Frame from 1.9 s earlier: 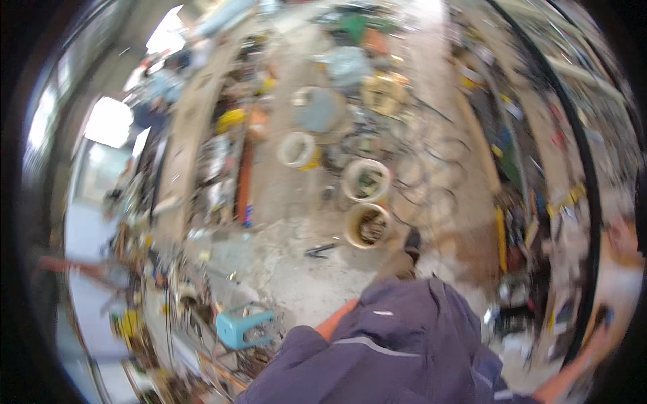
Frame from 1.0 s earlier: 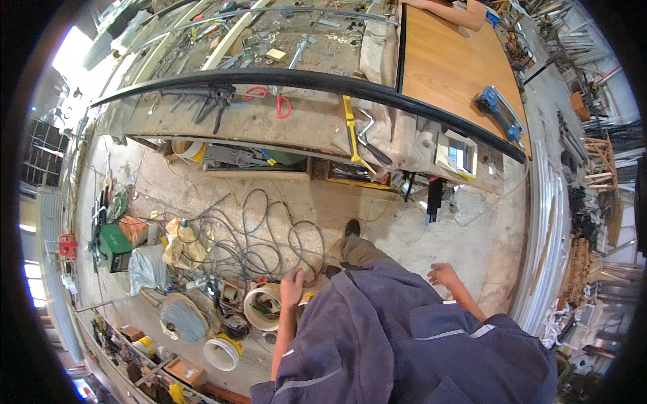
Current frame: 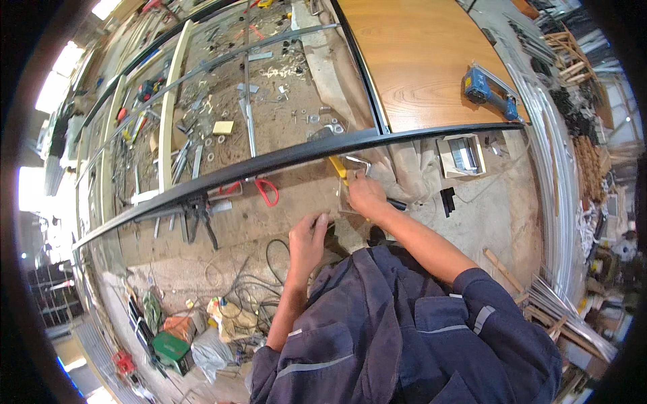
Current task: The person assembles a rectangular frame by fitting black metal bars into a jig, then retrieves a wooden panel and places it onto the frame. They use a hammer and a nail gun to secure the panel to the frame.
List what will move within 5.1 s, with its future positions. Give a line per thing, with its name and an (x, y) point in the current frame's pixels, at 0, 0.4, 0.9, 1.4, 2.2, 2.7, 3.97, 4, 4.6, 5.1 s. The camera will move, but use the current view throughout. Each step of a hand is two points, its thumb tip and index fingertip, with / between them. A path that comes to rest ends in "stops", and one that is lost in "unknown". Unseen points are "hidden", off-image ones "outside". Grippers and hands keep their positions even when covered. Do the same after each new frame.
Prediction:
yellow-handled rubber mallet: (339, 168) (337, 180) (391, 188) (315, 22) (347, 28) (359, 116) (381, 166) (388, 166) (386, 172) (368, 172)
left hand: (324, 217)/(324, 213) (348, 102)/(345, 91) (362, 56)/(347, 43) (370, 59)/(362, 50) (376, 71)/(367, 54) (368, 52)/(350, 39) (359, 42)/(345, 33) stops
right hand: (351, 195)/(353, 179) (353, 209)/(355, 201) (402, 243)/(406, 213) (325, 46)/(326, 28) (350, 45)/(356, 39) (380, 157)/(379, 134) (388, 218)/(392, 190) (392, 218)/(396, 195) (384, 220)/(394, 198) (384, 217)/(390, 188)

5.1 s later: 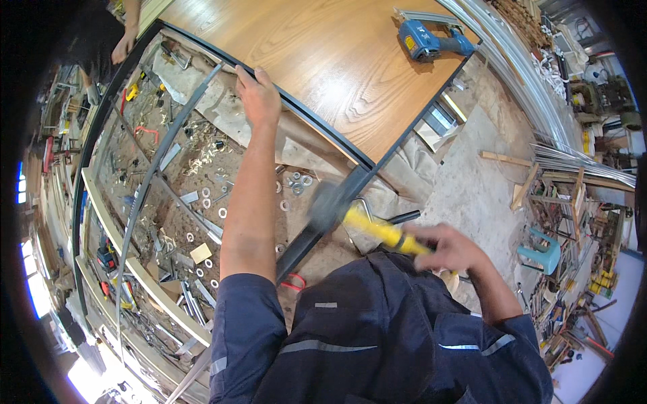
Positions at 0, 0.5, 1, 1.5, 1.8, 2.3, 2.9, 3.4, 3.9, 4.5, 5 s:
yellow-handled rubber mallet: (380, 230) (364, 198) (374, 177) (256, 97) (208, 70) (164, 43) (173, 27) (255, 1) (340, 17) stops
left hand: (262, 68)/(238, 67) (263, 70)/(239, 67) (272, 71)/(246, 67) (325, 99)/(291, 82) (311, 98)/(276, 90) (324, 101)/(288, 92) (326, 103)/(286, 94) (317, 101)/(279, 94) (305, 98)/(269, 89) (334, 94)/(314, 77) (307, 111)/(284, 110)
right hand: (419, 258)/(404, 222) (404, 255)/(389, 214) (416, 223)/(402, 189) (293, 114)/(286, 88) (223, 85)/(220, 63) (167, 49)/(167, 43) (173, 34)/(174, 34) (264, 20)/(262, 8) (371, 50)/(371, 39) (464, 64)/(456, 37) (454, 55)/(448, 36)

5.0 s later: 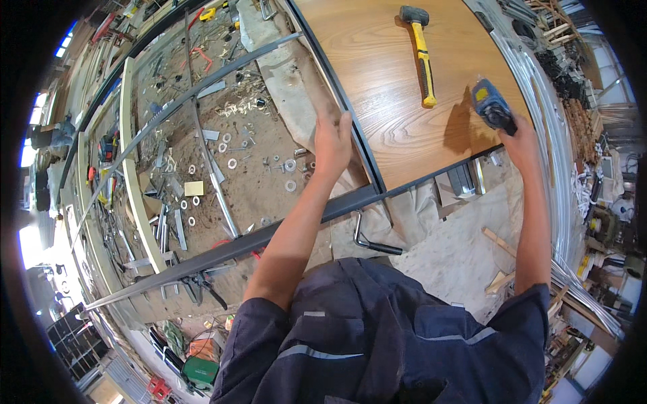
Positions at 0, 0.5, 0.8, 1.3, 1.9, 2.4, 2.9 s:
blue pneumatic nail gun: (493, 108) (446, 202) (401, 183) (389, 175) (353, 79) (330, 42) (309, 1)
left hand: (351, 115)/(332, 104) (362, 121)/(360, 123) (367, 124)/(365, 127) (369, 126)/(362, 127) (355, 112)/(360, 119) stops
right hand: (503, 130)/(506, 110) (447, 221)/(444, 203) (395, 203)/(403, 197) (390, 200)/(403, 196) (354, 96)/(366, 100) (331, 56)/(350, 60) (302, 10)/(315, 10)

